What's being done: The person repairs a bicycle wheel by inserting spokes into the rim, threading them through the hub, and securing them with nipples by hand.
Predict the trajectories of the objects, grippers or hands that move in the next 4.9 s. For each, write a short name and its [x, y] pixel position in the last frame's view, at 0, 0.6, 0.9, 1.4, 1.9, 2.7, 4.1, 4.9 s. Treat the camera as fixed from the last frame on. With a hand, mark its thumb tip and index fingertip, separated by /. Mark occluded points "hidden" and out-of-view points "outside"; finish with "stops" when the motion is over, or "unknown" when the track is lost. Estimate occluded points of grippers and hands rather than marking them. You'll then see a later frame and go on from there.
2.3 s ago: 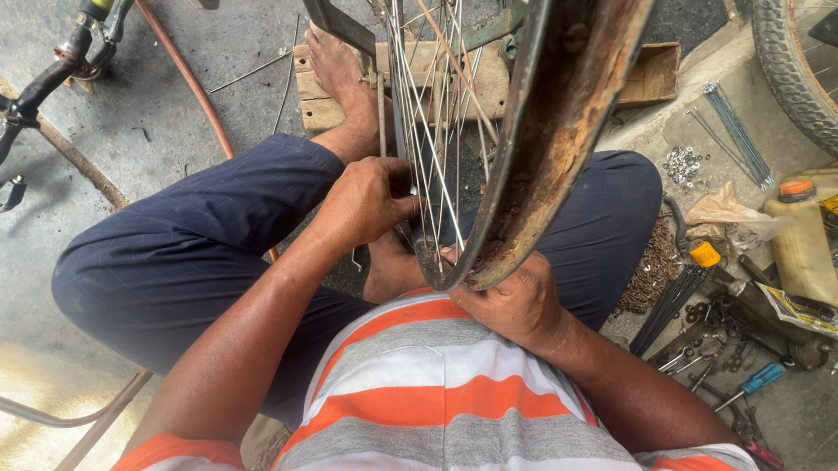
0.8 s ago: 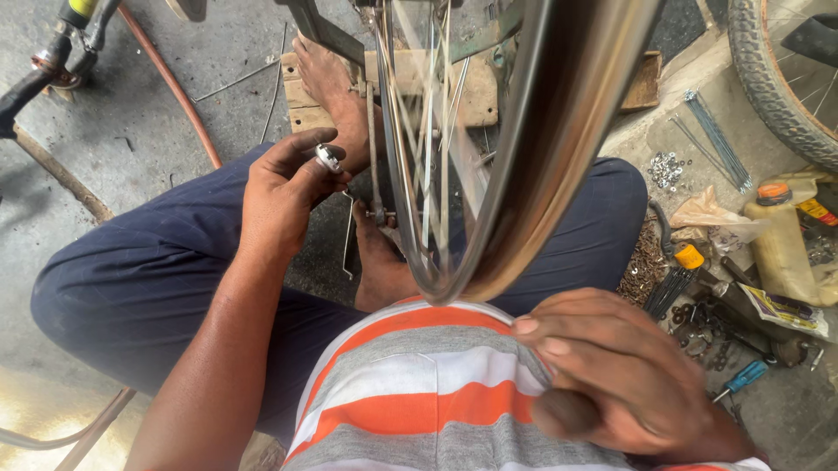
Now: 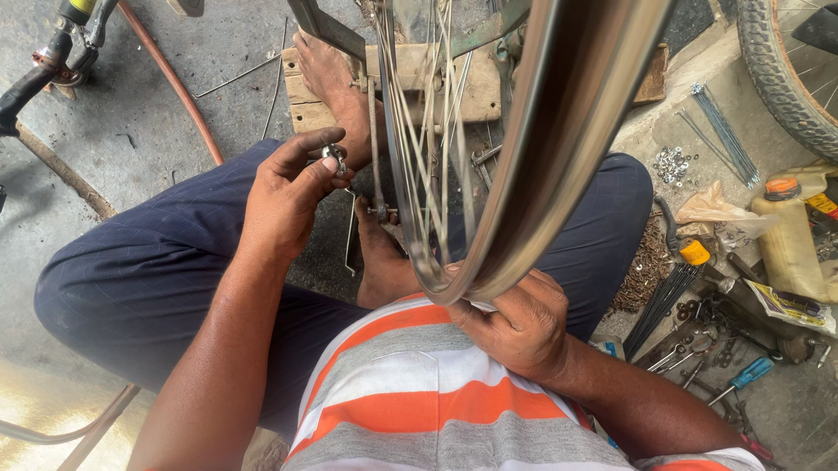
rusty spoked bicycle wheel: [511, 144] [504, 147] [507, 145] [510, 146] [517, 147] [520, 149] [494, 155] [333, 140]
small round metal spoke wrench: [335, 160] [337, 160] [334, 156] [372, 185] [397, 194] [402, 194] [402, 195] [397, 206]
left hand: [335, 163]/[337, 135] [337, 166]/[340, 132] [339, 164]/[338, 133] [372, 193]/[374, 160] [402, 206]/[399, 180] [403, 201]/[398, 171] [401, 194]/[402, 180] [352, 203]/[373, 187]
right hand: [439, 301]/[452, 275] [447, 301]/[459, 279] [431, 285]/[443, 256] [432, 290]/[443, 252] [436, 283]/[442, 252] [436, 284]/[441, 253] [435, 295]/[445, 266] [452, 303]/[457, 277]

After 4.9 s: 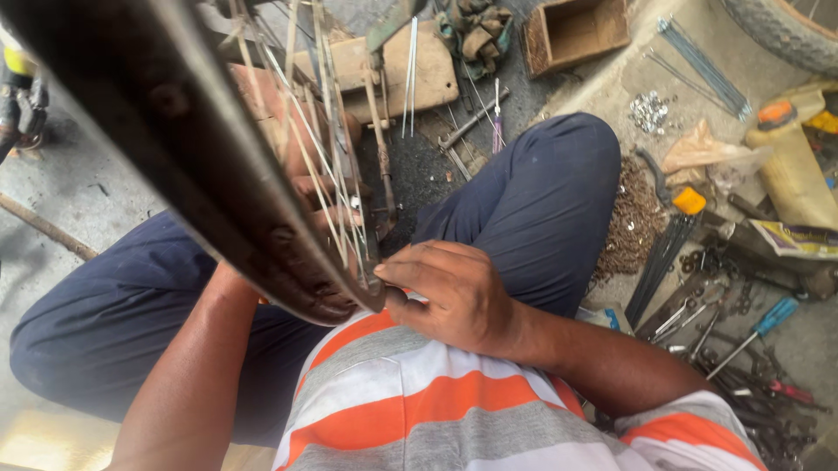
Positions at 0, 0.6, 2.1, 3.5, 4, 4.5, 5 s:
rusty spoked bicycle wheel: [229, 157] [230, 149] [478, 141] [461, 140] [455, 140] [440, 138] [456, 133]
small round metal spoke wrench: [355, 205] [362, 200] [354, 198] [368, 196] [367, 193] [359, 198] [278, 156]
left hand: [306, 210]/[329, 191] [375, 212]/[359, 187] [343, 192]/[347, 179] [367, 202]/[358, 187] [374, 202]/[360, 179] [358, 207]/[353, 186] [276, 158]/[278, 131]
right hand: [391, 297]/[386, 272] [391, 293]/[388, 266] [390, 291]/[387, 265] [384, 297]/[387, 259] [380, 296]/[383, 267] [379, 296]/[386, 259] [393, 272]/[381, 234]

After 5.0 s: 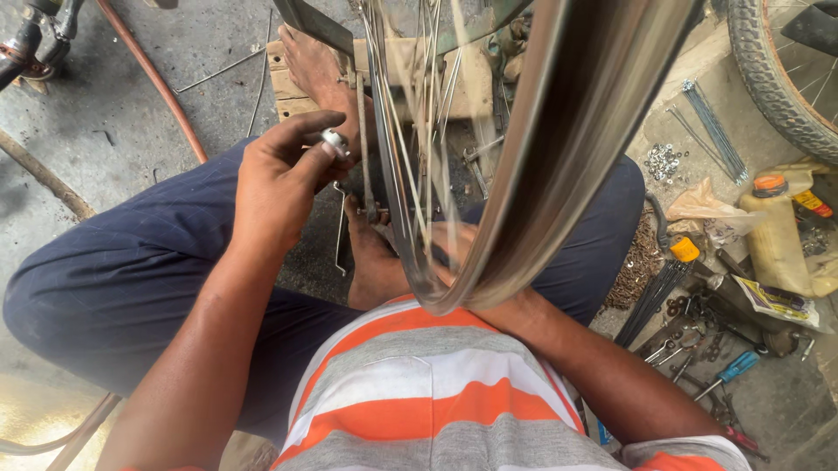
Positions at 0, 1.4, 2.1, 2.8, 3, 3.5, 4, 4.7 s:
small round metal spoke wrench: [335, 143] [382, 199] [393, 197] [398, 203] [399, 211] [401, 202] [402, 197] [404, 196]
left hand: [334, 144]/[340, 117] [384, 203]/[383, 178] [389, 198]/[397, 178] [390, 206]/[400, 190] [390, 211]/[402, 198] [402, 217]/[407, 199] [403, 205]/[402, 189] [409, 204]/[396, 187]
right hand: [427, 276]/[425, 237] [429, 295]/[435, 249] [428, 289]/[434, 256] [426, 295]/[439, 261] [433, 296]/[445, 265] stops

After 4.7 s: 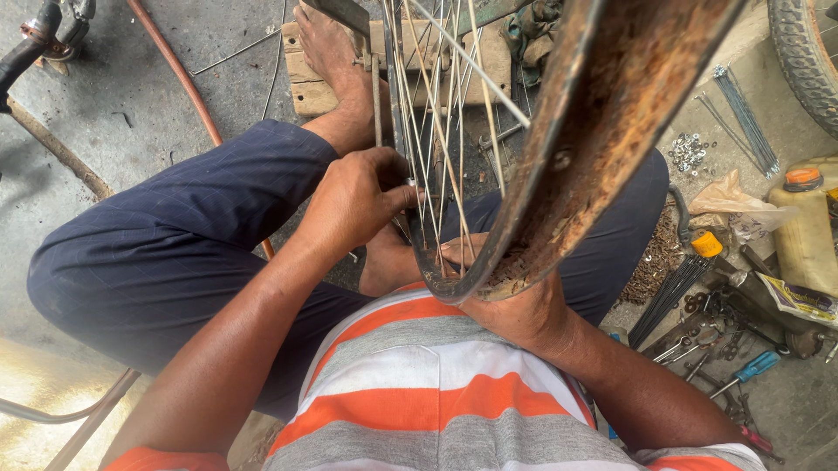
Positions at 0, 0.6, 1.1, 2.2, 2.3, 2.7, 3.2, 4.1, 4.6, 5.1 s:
rusty spoked bicycle wheel: [547, 144] [547, 144] [539, 144] [558, 141] [561, 141] [550, 141] [542, 139] [519, 139] [520, 139] [512, 140]
small round metal spoke wrench: [412, 186] [410, 183] [378, 158] [413, 171] [413, 171] [413, 173] [410, 170] [337, 161] [342, 161] [370, 174]
left hand: [418, 194]/[404, 176] [409, 197]/[411, 168] [376, 157]/[379, 139] [412, 181]/[408, 160] [413, 180]/[413, 158] [419, 186]/[419, 162] [416, 178]/[405, 156] [346, 162]/[340, 142] [352, 165]/[342, 143] [371, 182]/[370, 152]
right hand: [439, 292]/[451, 253] [437, 296]/[450, 256] [438, 291]/[452, 251] [437, 289]/[453, 255] [435, 289]/[452, 256] [438, 292]/[453, 259] [435, 284]/[450, 248] [429, 272]/[431, 228] [429, 279]/[437, 233] [434, 285]/[444, 239]

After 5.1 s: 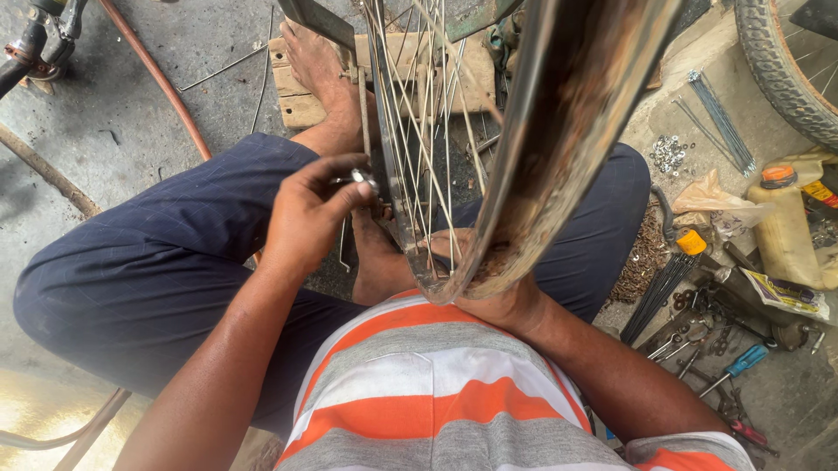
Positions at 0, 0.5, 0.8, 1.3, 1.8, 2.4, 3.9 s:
rusty spoked bicycle wheel: [504, 147] [519, 148] [517, 147] [522, 149] [517, 148] [509, 148] [511, 139]
small round metal spoke wrench: [365, 182] [386, 184] [390, 187] [397, 192] [403, 205] [402, 194] [360, 224]
left hand: [366, 189]/[365, 160] [391, 190]/[390, 163] [393, 198]/[392, 164] [395, 197]/[405, 172] [400, 199]/[424, 189] [407, 210]/[400, 178] [351, 212]/[366, 211]
right hand: [430, 290]/[440, 245] [426, 288]/[439, 246] [428, 286]/[438, 248] [426, 288]/[440, 254] [434, 286]/[448, 263] [434, 285]/[446, 252] [433, 292]/[444, 254]

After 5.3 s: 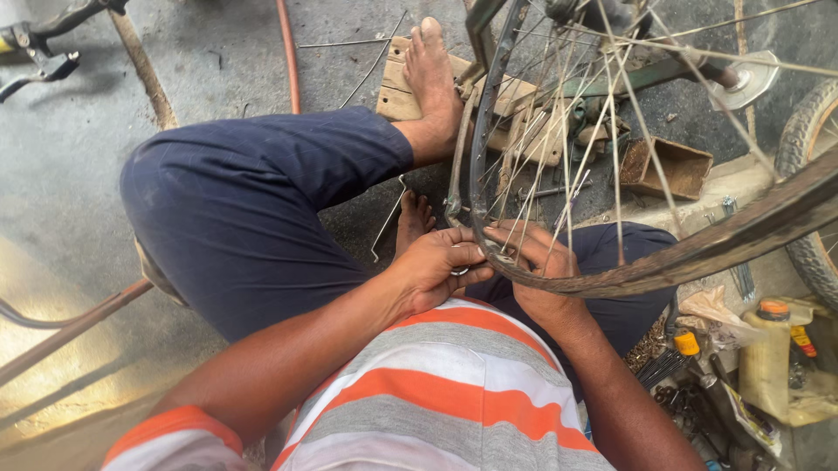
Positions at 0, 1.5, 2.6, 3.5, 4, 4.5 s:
rusty spoked bicycle wheel: [635, 118] [659, 88] [675, 69] [680, 74] [648, 107] [563, 87]
left hand: [482, 249]/[490, 243] [514, 107]/[524, 120] [502, 105]/[496, 102] [553, 30]/[570, 10] [541, 93]/[555, 44] [539, 128]/[547, 65]
right hand: [497, 249]/[488, 228] [513, 214]/[514, 201] [556, 216]/[560, 222] [654, 106]/[657, 88] [689, 156]/[695, 145] [631, 208]/[643, 203]

